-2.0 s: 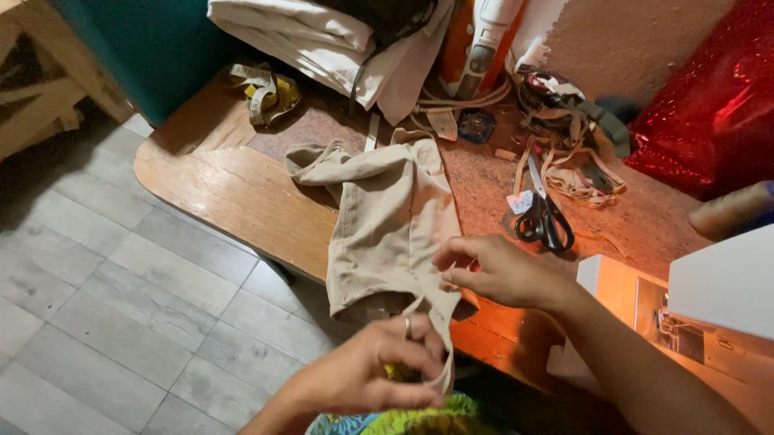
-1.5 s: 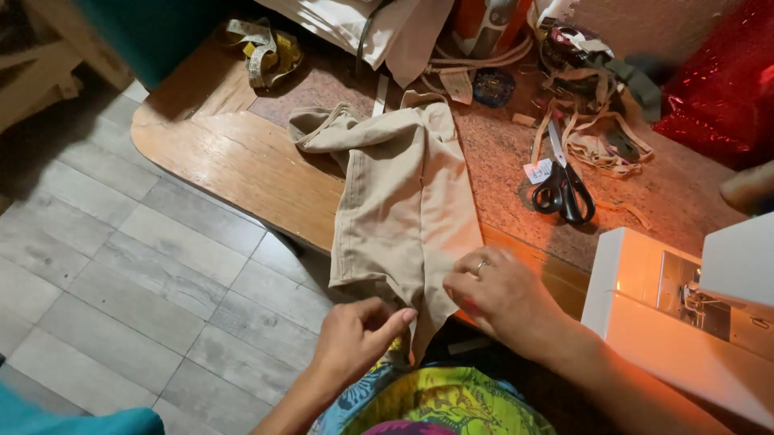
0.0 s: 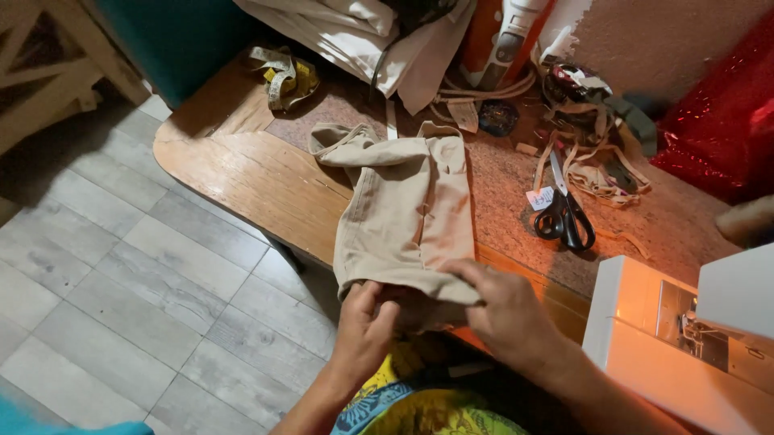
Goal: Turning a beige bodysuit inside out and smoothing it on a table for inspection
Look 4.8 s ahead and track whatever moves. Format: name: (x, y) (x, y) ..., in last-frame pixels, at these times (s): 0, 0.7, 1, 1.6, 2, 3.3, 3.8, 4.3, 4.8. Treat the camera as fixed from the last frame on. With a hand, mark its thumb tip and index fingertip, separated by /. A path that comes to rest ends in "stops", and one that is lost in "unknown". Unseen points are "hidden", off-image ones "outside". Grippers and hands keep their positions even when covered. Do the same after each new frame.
beige bodysuit: (405, 217) (414, 218) (418, 232) (468, 181) (421, 226) (444, 231) (437, 262) (444, 270) (438, 266)
left hand: (388, 305)/(398, 300) (449, 205)/(423, 181) (459, 192)/(440, 170) (445, 187)/(455, 177) (366, 203)/(375, 209) (376, 205)/(387, 196) (414, 216)/(429, 204) (429, 254)/(424, 189) (397, 217)/(407, 207)
right hand: (463, 305)/(440, 270) (487, 290)/(436, 270) (442, 335)/(408, 331) (556, 139)/(545, 131) (509, 176)/(513, 165) (501, 144)/(481, 137) (451, 215)/(443, 204) (445, 230)/(434, 215) (447, 203)/(443, 195)

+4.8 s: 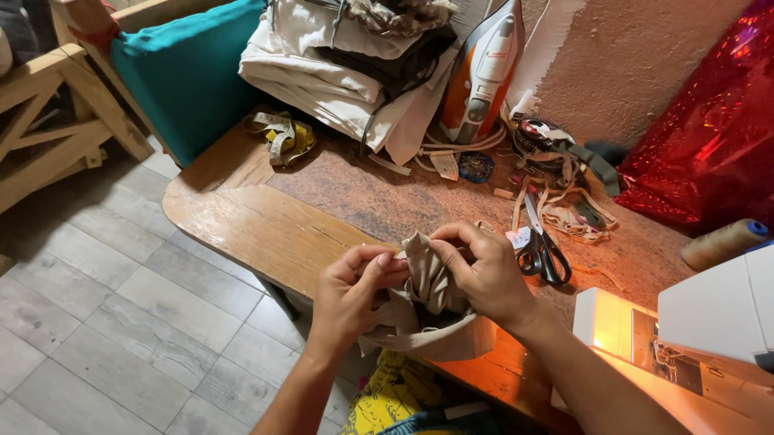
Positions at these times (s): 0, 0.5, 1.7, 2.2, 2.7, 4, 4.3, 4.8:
beige bodysuit: (426, 300) (422, 296) (448, 293) (421, 299) (421, 296) (426, 289) (449, 297) (413, 298)
left hand: (388, 257)/(397, 247) (322, 237)/(331, 232) (409, 259)/(403, 223) (379, 261)/(402, 230) (395, 274)/(402, 267) (401, 234)/(395, 205) (456, 263)/(440, 250) (392, 224)/(405, 229)
right hand: (431, 243)/(427, 236) (440, 227)/(435, 230) (510, 210)/(513, 203) (468, 263)/(460, 269) (452, 246)/(448, 238) (457, 236)/(449, 243) (453, 244)/(437, 246) (441, 300)/(422, 283)

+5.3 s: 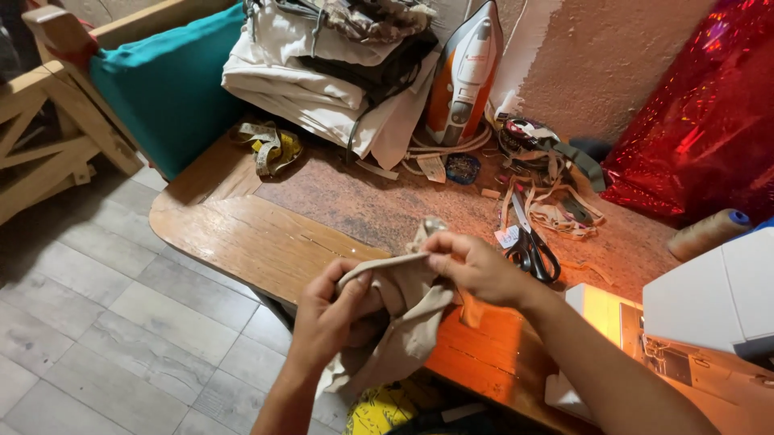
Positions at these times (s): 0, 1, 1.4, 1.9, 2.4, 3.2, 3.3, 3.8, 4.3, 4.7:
beige bodysuit: (397, 314) (391, 321) (393, 320) (388, 330) (390, 334) (401, 318) (400, 319) (402, 314) (402, 314) (414, 280)
left hand: (364, 275)/(372, 280) (375, 289)/(368, 300) (371, 296)/(369, 298) (407, 305)/(397, 295) (394, 301)/(399, 292) (385, 275)/(383, 278) (385, 272)/(379, 278) (380, 274)/(375, 276) (362, 275)/(345, 261) (398, 294)/(398, 301)
right hand: (430, 262)/(421, 265) (422, 254)/(414, 254) (447, 234)/(435, 234) (409, 299)/(406, 287) (393, 291)/(394, 284) (422, 267)/(416, 262) (412, 278)/(406, 267) (445, 197)/(447, 197) (427, 265)/(428, 261) (431, 223)/(436, 239)

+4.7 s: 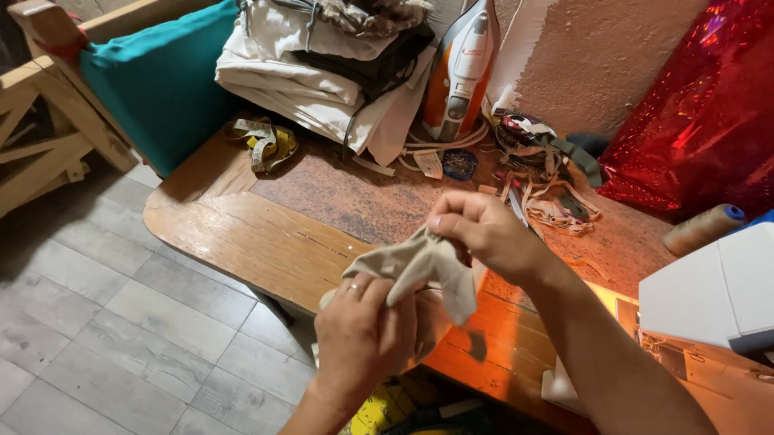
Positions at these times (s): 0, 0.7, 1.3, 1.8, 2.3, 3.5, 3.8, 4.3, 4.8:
beige bodysuit: (414, 278) (370, 222) (418, 245) (357, 212) (358, 239) (367, 247) (371, 257) (370, 255) (365, 255)
left hand: (398, 291)/(398, 299) (367, 90)/(386, 136) (295, 286)/(326, 266) (213, 108)/(222, 119) (180, 83)/(208, 108) (284, 313)/(287, 298) (289, 351)/(278, 345) (308, 258)/(298, 272) (314, 203)/(292, 225)
right hand: (431, 221)/(436, 236) (390, 247)/(397, 182) (529, 137)/(517, 191) (514, 204)/(492, 236) (565, 214)/(501, 197) (437, 297)/(438, 310) (428, 350)/(427, 335) (416, 256)/(417, 237) (423, 217)/(435, 216)

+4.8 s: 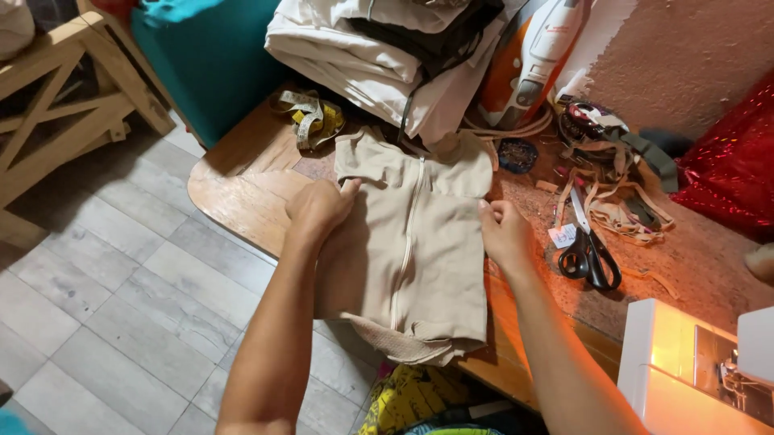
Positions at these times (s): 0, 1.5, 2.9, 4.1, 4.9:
beige bodysuit: (409, 242) (419, 236) (417, 243) (422, 243) (424, 245)
left hand: (361, 183)/(335, 203) (380, 191)/(333, 164) (367, 348)/(370, 355) (332, 294)/(330, 302) (416, 374)/(418, 355)
right hand: (474, 206)/(486, 205) (420, 261)/(447, 226) (428, 288)/(417, 260) (513, 327)/(503, 307) (439, 361)/(435, 332)

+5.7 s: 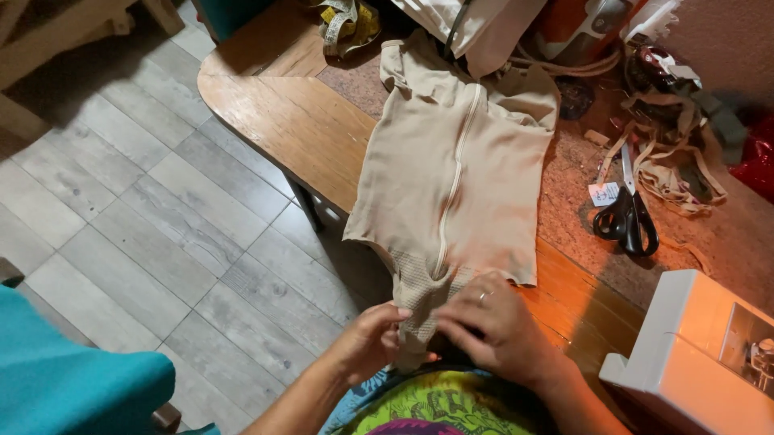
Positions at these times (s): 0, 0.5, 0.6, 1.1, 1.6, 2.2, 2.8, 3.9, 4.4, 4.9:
left hand: (410, 315)/(424, 314) (417, 349)/(437, 322) (414, 351)/(434, 322) (410, 346)/(432, 312) (393, 327)/(393, 300) (400, 341)/(384, 351) (404, 342)/(386, 348) (399, 382)/(404, 380) (400, 342)/(398, 346) (356, 210)/(346, 214)
right hand: (435, 322)/(434, 313) (427, 253)/(424, 211) (425, 257)/(424, 210) (409, 287)/(425, 208) (411, 287)/(427, 208) (425, 257)/(427, 208) (409, 302)/(426, 206) (407, 287)/(425, 205) (471, 202)/(462, 194) (512, 239)/(535, 240)

